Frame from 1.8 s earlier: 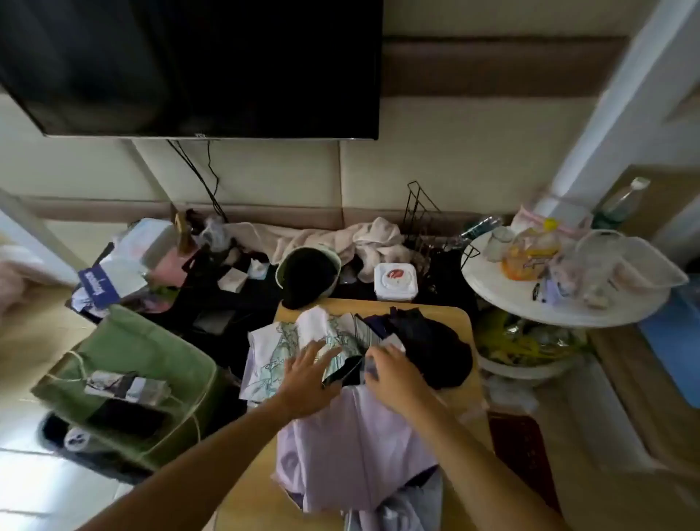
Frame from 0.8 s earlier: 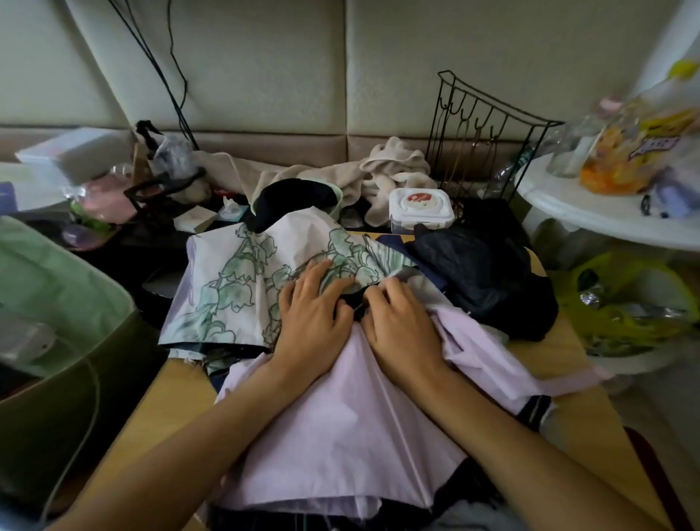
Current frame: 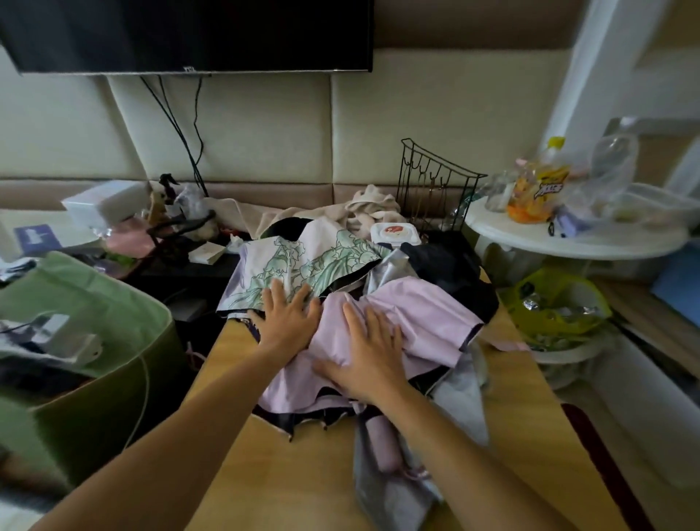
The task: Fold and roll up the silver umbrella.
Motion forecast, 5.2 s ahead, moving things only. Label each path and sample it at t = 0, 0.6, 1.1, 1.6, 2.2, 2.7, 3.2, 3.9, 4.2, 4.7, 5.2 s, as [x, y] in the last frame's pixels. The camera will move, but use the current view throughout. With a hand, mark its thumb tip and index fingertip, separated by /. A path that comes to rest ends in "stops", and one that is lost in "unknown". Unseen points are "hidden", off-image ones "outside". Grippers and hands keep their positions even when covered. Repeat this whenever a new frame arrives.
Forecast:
silver umbrella: [443, 400] [443, 400] [443, 400] [443, 400] [418, 425] [405, 421] [347, 390] [358, 385] [364, 380] [362, 386] [355, 374]
pink umbrella with black lining: [370, 345] [369, 365] [356, 263] [360, 274] [352, 277] stops
white umbrella with green floral print: [297, 266] [256, 277] stops
left hand: [317, 298]/[308, 286] [286, 339]/[296, 340] [315, 355]/[306, 324] [355, 388]/[336, 357] [332, 404]/[353, 371] [347, 350]/[348, 379] [295, 323]/[289, 318] [344, 418]/[339, 387] [316, 409]/[314, 388] [300, 445]/[300, 431] [326, 431]/[317, 418]
right hand: [309, 359]/[349, 299] [347, 394]/[363, 353] [337, 292]/[361, 245] [369, 342]/[383, 302] [389, 433]/[400, 356] [390, 431]/[380, 391] [328, 390]/[340, 345] [342, 405]/[350, 379] [332, 429]/[341, 411] [271, 497]/[307, 444] [341, 384]/[340, 375]

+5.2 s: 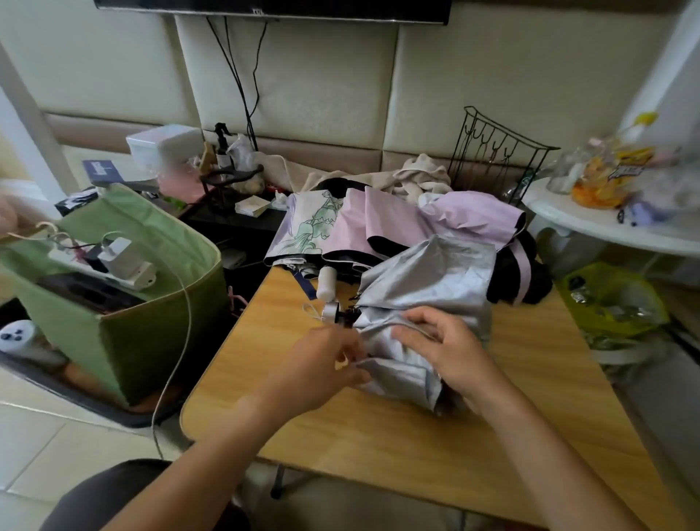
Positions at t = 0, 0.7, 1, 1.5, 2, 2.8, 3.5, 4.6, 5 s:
silver umbrella: [421, 312] [421, 321] [418, 322] [416, 324] [418, 321] [425, 301] [419, 342] stops
left hand: [371, 374]/[363, 361] [365, 371]/[368, 352] [353, 367]/[361, 362] [340, 358]/[322, 375] [354, 353]/[350, 365] [375, 333]/[368, 333] [342, 400]/[320, 413] [328, 417]/[328, 408] [344, 400]/[344, 395]
right hand: [392, 331]/[391, 322] [375, 365]/[389, 366] [361, 384]/[377, 383] [386, 361]/[392, 356] [403, 359]/[385, 366] [399, 328]/[407, 327] [360, 403]/[367, 374] [371, 362]/[378, 327] [392, 341]/[400, 302]

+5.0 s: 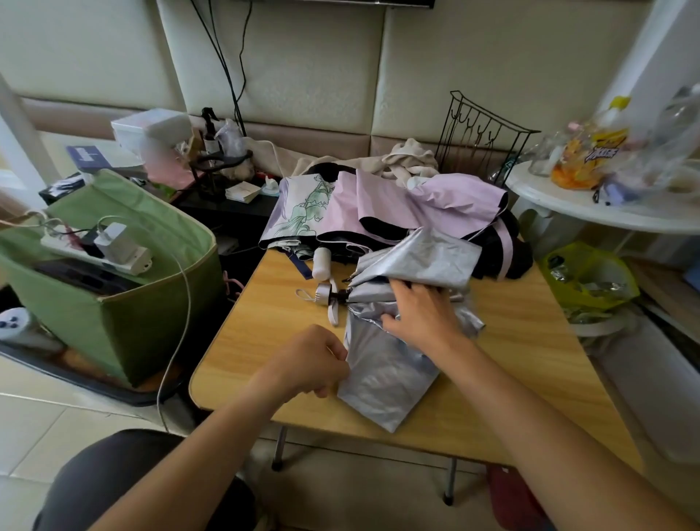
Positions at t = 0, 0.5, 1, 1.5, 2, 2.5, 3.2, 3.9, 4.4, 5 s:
silver umbrella: [407, 312] [416, 288] [418, 294] [419, 293] [418, 292] [420, 290] [419, 299] stops
left hand: [342, 368]/[342, 364] [362, 341]/[367, 341] [357, 350]/[352, 359] [357, 335]/[358, 330] [355, 351]/[355, 356] [369, 351]/[361, 323] [366, 340]/[380, 335] [382, 356]/[390, 352] [367, 347]/[356, 335] [359, 340]/[356, 355]
right hand: [385, 315]/[392, 279] [397, 300]/[401, 270] [375, 322]/[386, 325] [389, 351]/[388, 344] [379, 350]/[386, 329] [398, 349]/[394, 325] [353, 396]/[368, 382] [405, 338]/[413, 320] [378, 353]/[383, 350] [354, 394]/[380, 370]

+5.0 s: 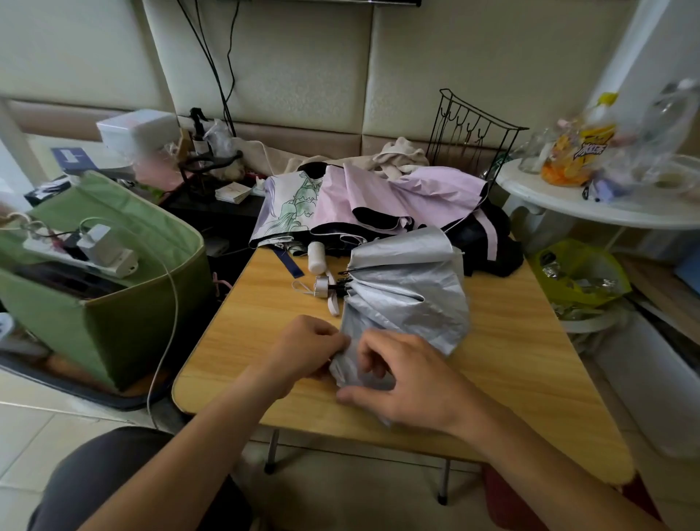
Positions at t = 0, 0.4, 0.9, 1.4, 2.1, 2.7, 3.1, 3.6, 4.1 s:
silver umbrella: [402, 298] [403, 297] [402, 303] [401, 309] stops
left hand: [346, 340]/[343, 355] [351, 330]/[339, 359] [344, 362]/[334, 364] [338, 368]/[337, 375] [342, 366]/[350, 351] [375, 390]/[378, 340] [369, 343]/[374, 330] [376, 320]/[368, 314] [360, 341]/[364, 325]
right hand: [337, 395]/[365, 371] [348, 384]/[367, 378] [344, 398]/[349, 390] [356, 411]/[357, 397] [361, 410]/[357, 412] [405, 340]/[410, 322] [429, 308]/[432, 312] [450, 259]/[445, 267] [419, 292]/[433, 251]

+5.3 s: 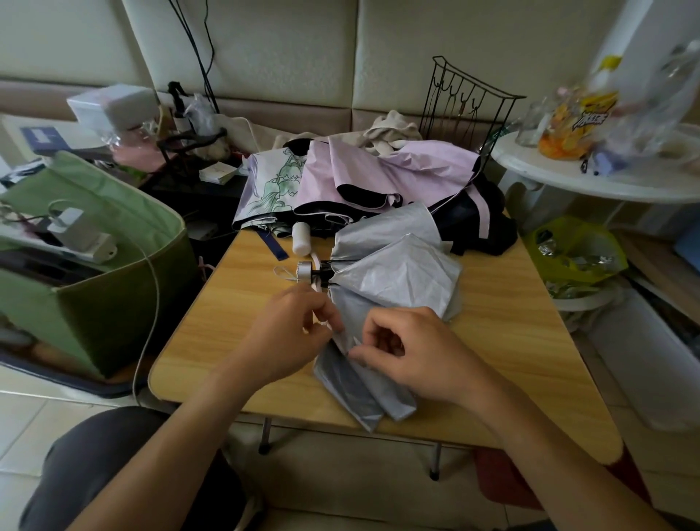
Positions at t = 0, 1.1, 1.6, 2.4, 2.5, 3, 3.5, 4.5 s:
left hand: [321, 330]/[338, 328] [339, 341]/[340, 343] [341, 330]/[333, 341] [332, 327]/[342, 324] [336, 314]/[346, 321] [340, 286]/[350, 287] [350, 317]/[353, 288] [369, 375]/[364, 311]
right hand: [348, 356]/[372, 352] [365, 413]/[407, 384] [417, 368]/[432, 375] [323, 380]/[344, 349] [334, 362]/[343, 356] [333, 366]/[331, 356] [377, 327]/[372, 317] [403, 280]/[418, 260]

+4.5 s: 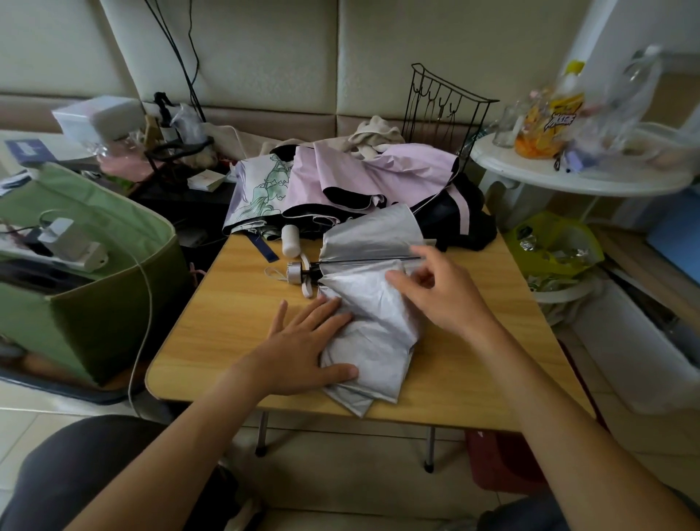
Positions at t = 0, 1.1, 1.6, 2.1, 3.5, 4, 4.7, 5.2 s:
silver umbrella: [370, 296] [373, 294] [374, 295] [375, 297] [364, 305] [369, 305] stops
left hand: [359, 366]/[353, 306] [337, 316]/[352, 295] [332, 290]/[344, 289] [340, 326]/[342, 295] [315, 297]/[320, 286] [344, 276]/[343, 287] [331, 306]/[325, 327] [334, 340]/[327, 311]
right hand: [388, 274]/[402, 256] [341, 363]/[337, 354] [342, 311]/[339, 284] [338, 344]/[348, 291] [376, 304]/[377, 314] [407, 272]/[395, 273] [385, 343]/[404, 358] [369, 306]/[385, 335]

